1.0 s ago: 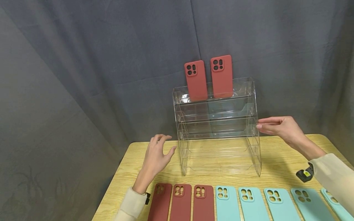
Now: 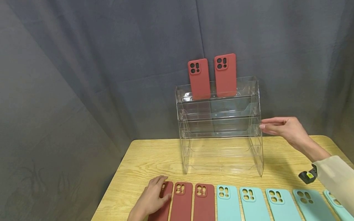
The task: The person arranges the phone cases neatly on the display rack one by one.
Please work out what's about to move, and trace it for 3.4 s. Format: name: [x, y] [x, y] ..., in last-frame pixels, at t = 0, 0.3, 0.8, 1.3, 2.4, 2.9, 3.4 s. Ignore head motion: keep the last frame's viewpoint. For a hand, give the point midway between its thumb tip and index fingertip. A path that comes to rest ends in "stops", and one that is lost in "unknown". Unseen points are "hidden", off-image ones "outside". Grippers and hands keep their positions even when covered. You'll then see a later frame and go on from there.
red phone case: [161, 203] [162, 203] [162, 203] [162, 203] [162, 203] [162, 202] [164, 185]
left hand: [171, 181] [172, 184] [173, 186] [174, 187] [173, 185] [174, 186] [174, 167]

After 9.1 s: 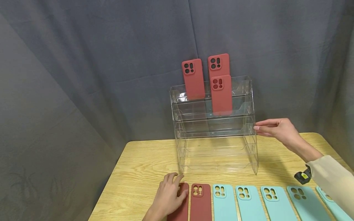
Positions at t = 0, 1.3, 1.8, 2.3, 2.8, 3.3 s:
red phone case: [179, 204] [180, 203] [180, 204] [180, 204] [181, 192] [188, 158]
left hand: [186, 178] [189, 187] [189, 187] [189, 188] [190, 173] [194, 142]

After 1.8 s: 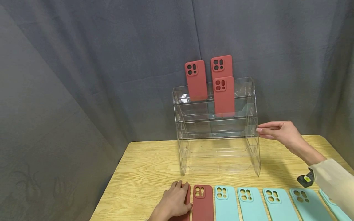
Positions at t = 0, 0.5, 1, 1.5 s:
red phone case: [181, 204] [181, 205] [183, 193] [191, 159]
left hand: [191, 188] [190, 189] [191, 174] [196, 143]

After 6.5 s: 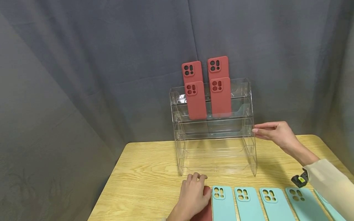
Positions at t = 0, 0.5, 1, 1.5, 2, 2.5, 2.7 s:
red phone case: [203, 207] [203, 207] [204, 207] [203, 207] [202, 206] [200, 189] [199, 174]
left hand: [208, 179] [209, 191] [209, 192] [207, 191] [207, 191] [204, 168] [203, 157]

